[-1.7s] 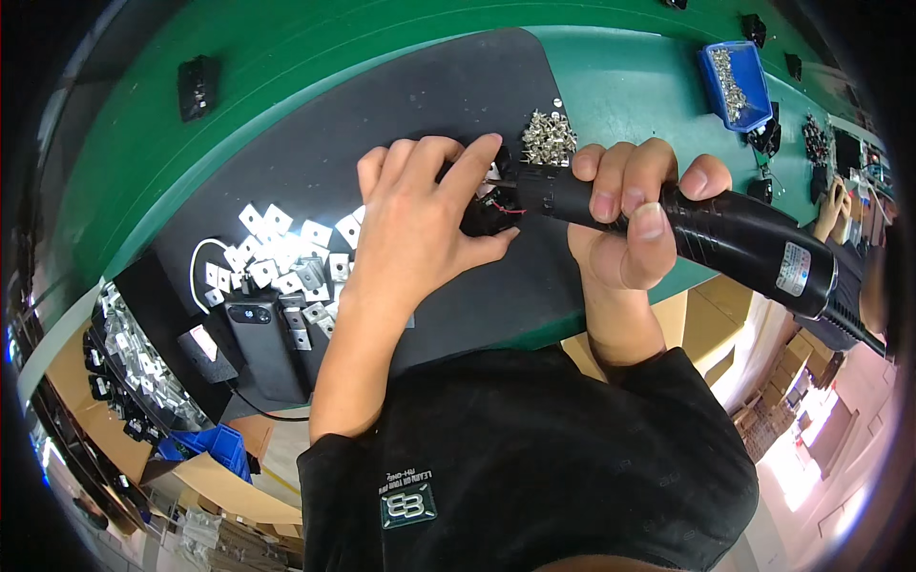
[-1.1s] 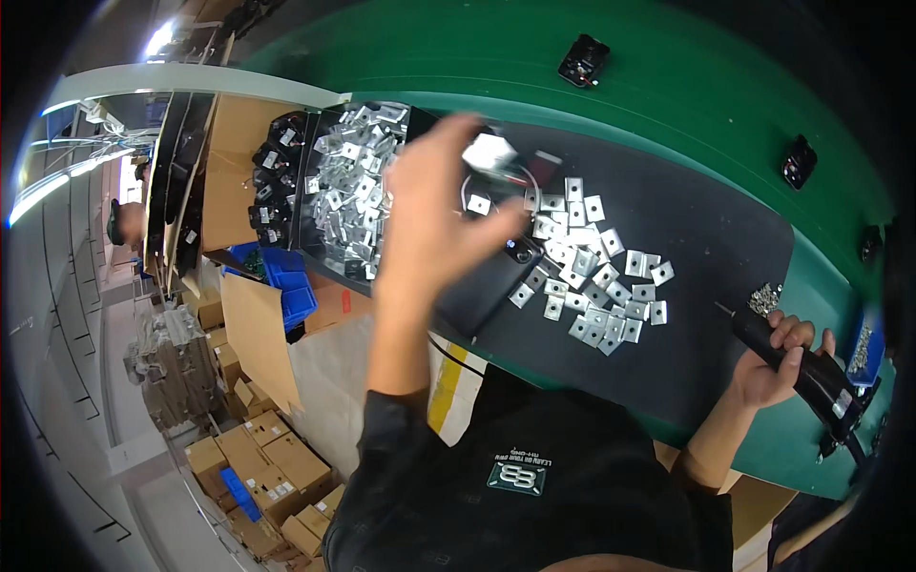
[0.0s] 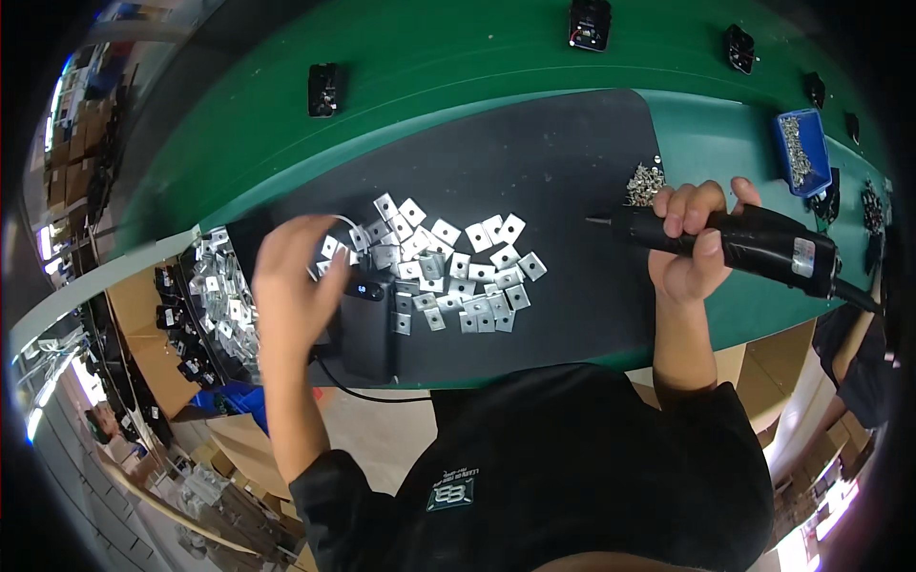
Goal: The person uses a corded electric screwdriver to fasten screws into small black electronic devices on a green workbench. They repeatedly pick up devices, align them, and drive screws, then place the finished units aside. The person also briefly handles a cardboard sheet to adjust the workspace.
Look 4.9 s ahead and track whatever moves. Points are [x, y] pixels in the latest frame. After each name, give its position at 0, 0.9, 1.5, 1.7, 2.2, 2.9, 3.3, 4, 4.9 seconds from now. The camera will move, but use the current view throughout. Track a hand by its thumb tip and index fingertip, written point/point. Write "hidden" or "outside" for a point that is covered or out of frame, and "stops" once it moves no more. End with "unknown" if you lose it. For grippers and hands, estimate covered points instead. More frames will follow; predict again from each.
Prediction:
black corded electric screwdriver: [733, 242] [775, 243] [786, 237] [785, 234] [779, 252] [770, 284] [771, 295] [764, 281] [753, 273]
small black device housing: [323, 90] [323, 90] [331, 106] [460, 174] [568, 221] [569, 218] [569, 218] [569, 218] [566, 242]
small square metal plate: hidden [298, 98] [396, 129] [442, 147] [570, 215] [573, 213] [573, 213] [573, 213] [572, 231]
left hand: [317, 250]/[302, 217] [291, 103]/[285, 95] [323, 110]/[322, 86] [456, 175]/[461, 139] [549, 232]/[563, 173] [582, 275]/[585, 254] [584, 297]/[592, 275] [582, 288]/[600, 261] [552, 271]/[582, 194]
right hand: [712, 243]/[743, 174] [788, 251]/[811, 208] [787, 249]/[809, 200] [781, 231]/[803, 191] [796, 299]/[816, 208] [802, 369]/[825, 236] [802, 377]/[832, 259] [788, 359]/[814, 237] [728, 288]/[799, 213]

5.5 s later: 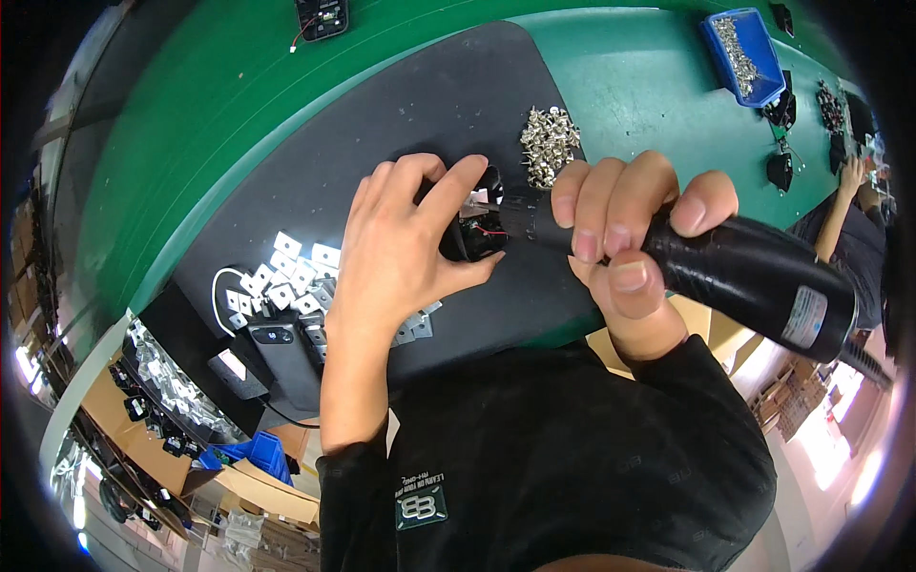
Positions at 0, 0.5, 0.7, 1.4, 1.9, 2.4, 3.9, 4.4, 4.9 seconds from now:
black corded electric screwdriver: [687, 257] [666, 238] [727, 224] [648, 150] [673, 172] [750, 188] [748, 200] [750, 190] [763, 199]
small black device housing: [479, 217] [492, 214] [416, 198] [142, 444] hidden hidden hidden hidden hidden
small black device housing: [322, 16] [322, 16] [322, 16] [322, 16] [322, 16] [322, 16] [322, 16] [322, 16] [351, 120]
small square metal plate: [475, 202] [427, 194] [406, 192] hidden hidden hidden hidden hidden hidden
small square metal plate: hidden hidden hidden hidden hidden hidden [215, 147] [249, 56] [349, 119]
left hand: [475, 251]/[480, 166] [493, 247]/[491, 160] [427, 244]/[380, 162] [135, 428]/[141, 440] [120, 406]/[113, 398] [289, 266]/[264, 243] [224, 157]/[209, 150] [248, 62]/[236, 48] [332, 114]/[328, 84]
right hand: [592, 268]/[694, 206] [632, 248]/[707, 168] [745, 230]/[778, 156] [609, 146]/[625, 62] [589, 185]/[642, 61] [740, 156]/[784, 131] [728, 193]/[771, 126] [733, 211]/[766, 132] [749, 244]/[787, 145]

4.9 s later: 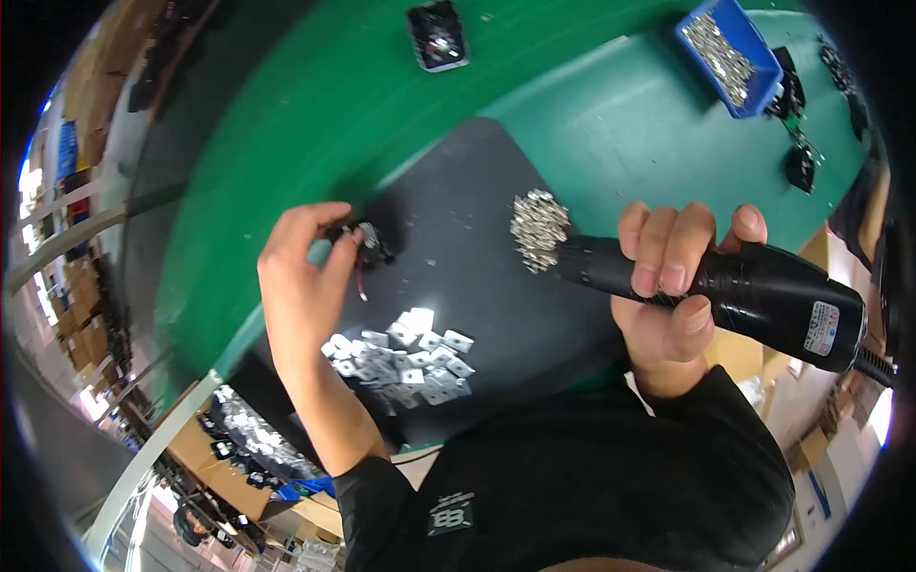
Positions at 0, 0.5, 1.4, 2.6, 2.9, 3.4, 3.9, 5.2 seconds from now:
black corded electric screwdriver: [716, 286] [685, 333] [672, 328] [652, 340] [655, 349] [728, 245] [767, 300] [738, 226]
small black device housing: [365, 243] [400, 256] [457, 278] [506, 285] [507, 281] [501, 274] [564, 265] hidden
small square metal plate: [366, 235] [395, 246] [451, 271] [504, 270] [504, 267] [492, 268] [558, 261] hidden
left hand: [351, 236]/[340, 211] [492, 310]/[479, 268] [476, 321]/[432, 245] [513, 309]/[497, 242] [516, 307]/[499, 241] [509, 305]/[479, 240] [558, 308]/[544, 231] [439, 321]/[415, 311]
right hand: [695, 339]/[753, 205] [711, 396]/[762, 259] [672, 376]/[731, 230] [563, 348]/[637, 312] [578, 355]/[654, 302] [718, 226]/[780, 161] [815, 348]/[848, 280] [697, 190]/[754, 138]

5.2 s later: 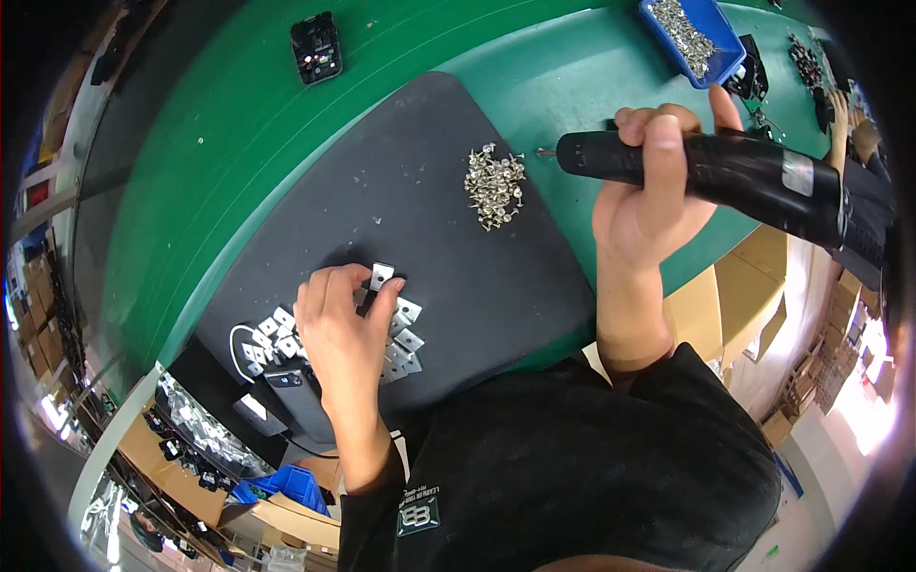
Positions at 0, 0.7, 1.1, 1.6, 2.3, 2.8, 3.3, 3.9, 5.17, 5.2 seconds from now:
black corded electric screwdriver: [704, 169] [704, 203] [698, 191] [705, 217] [660, 272] [644, 359] [614, 359] [609, 297] [769, 205] [771, 205]
small black device housing: [316, 49] [316, 49] [301, 62] [337, 183] [399, 242] [399, 242] [399, 242] [450, 262] [462, 213] [486, 198]
small square metal plate: hidden [266, 68] [303, 66] [337, 171] [395, 240] [395, 240] [395, 240] [442, 253] [460, 196] [484, 180]
left hand: [388, 288]/[363, 275] [270, 77]/[256, 78] [298, 69]/[285, 61] [327, 169]/[307, 148] [470, 293]/[463, 270] [467, 353]/[465, 331] [451, 336]/[416, 285] [459, 294]/[436, 217] [476, 255]/[446, 158] [496, 239]/[472, 134]
right hand: [662, 128]/[717, 91] [688, 213]/[740, 127] [680, 217]/[733, 128] [709, 252]/[751, 154] [731, 335]/[742, 174] [716, 445]/[771, 319] [672, 433]/[738, 280] [597, 334]/[690, 217] [726, 185]/[778, 144] [729, 175]/[782, 141]

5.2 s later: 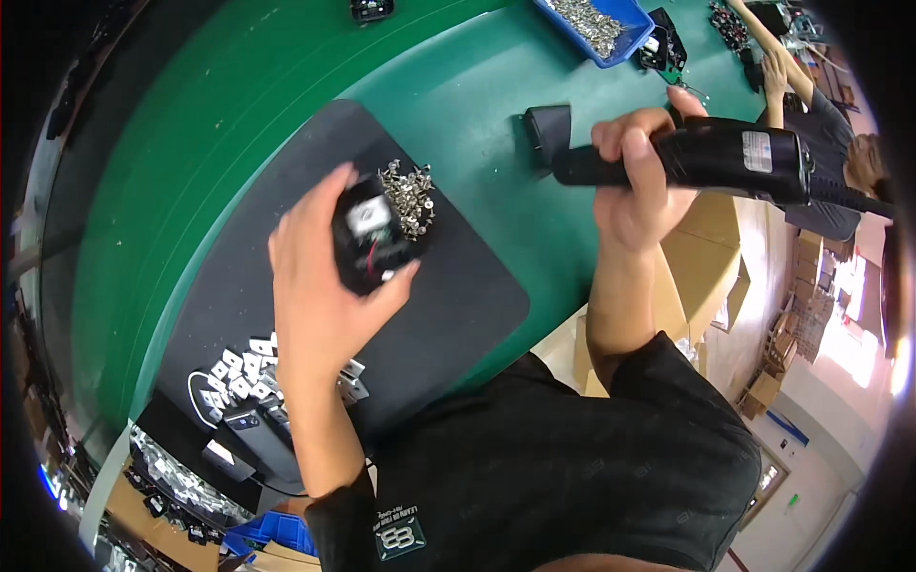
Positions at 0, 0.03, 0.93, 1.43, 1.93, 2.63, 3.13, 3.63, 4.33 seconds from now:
black corded electric screwdriver: [687, 157] [690, 157] [597, 180] [601, 186] [627, 214] [640, 205] [649, 196] [653, 182] [637, 192]
small black device housing: [372, 233] [391, 213] [485, 97] stops
small black device housing: [371, 7] [371, 7] [371, 7] [371, 7] [371, 7] [371, 7] [371, 7] [323, 25] [291, 223]
small square metal plate: [368, 216] [387, 196] [483, 91] stops
small square metal plate: hidden hidden hidden [289, 343] [294, 249] [287, 279] [284, 74] [320, 22] hidden
left hand: [396, 272]/[348, 181] [411, 253]/[367, 154] [289, 307]/[266, 290] [304, 348]/[284, 334] [295, 255]/[283, 234] [293, 287]/[276, 281] [275, 85]/[261, 87] [307, 31]/[297, 20] [290, 214]/[274, 191]
right hand: [634, 148]/[687, 94] [636, 138]/[691, 91] [497, 160]/[587, 83] [560, 184]/[657, 97] [556, 256]/[661, 166] [579, 251]/[677, 145] [571, 248]/[649, 146] [599, 252]/[655, 147] [650, 197]/[669, 129]

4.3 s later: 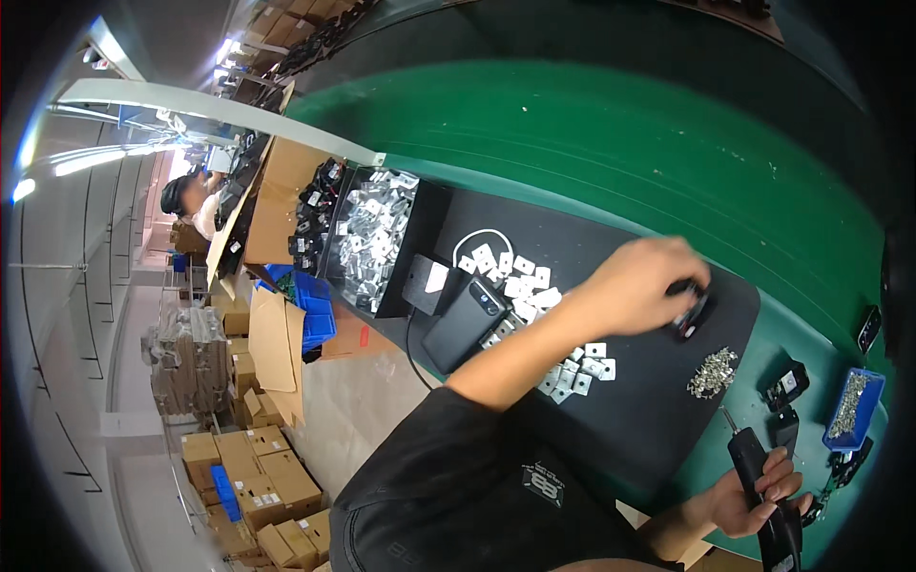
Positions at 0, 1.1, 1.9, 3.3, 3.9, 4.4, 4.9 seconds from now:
black corded electric screwdriver: [766, 503] [699, 504] [690, 492] [707, 475] [712, 449] [700, 456] [740, 472]
small black device housing: [688, 307] [657, 344] [657, 344] [648, 362] [647, 361] [647, 359] [653, 354]
small square metal plate: hidden [658, 338] [658, 338] [653, 356] [652, 359] [655, 355] [658, 347]
left hand: [690, 301]/[700, 281] [605, 425]/[630, 389] [609, 427]/[624, 414] [626, 380]/[671, 339] [627, 382]/[673, 342] [626, 377]/[671, 342] [637, 376]/[675, 322]
right hand: [766, 511]/[803, 496] [679, 548]/[752, 524] [671, 536]/[743, 504] [693, 491]/[754, 477] [699, 453]/[759, 444] [657, 437]/[707, 447] [695, 438]/[750, 429]

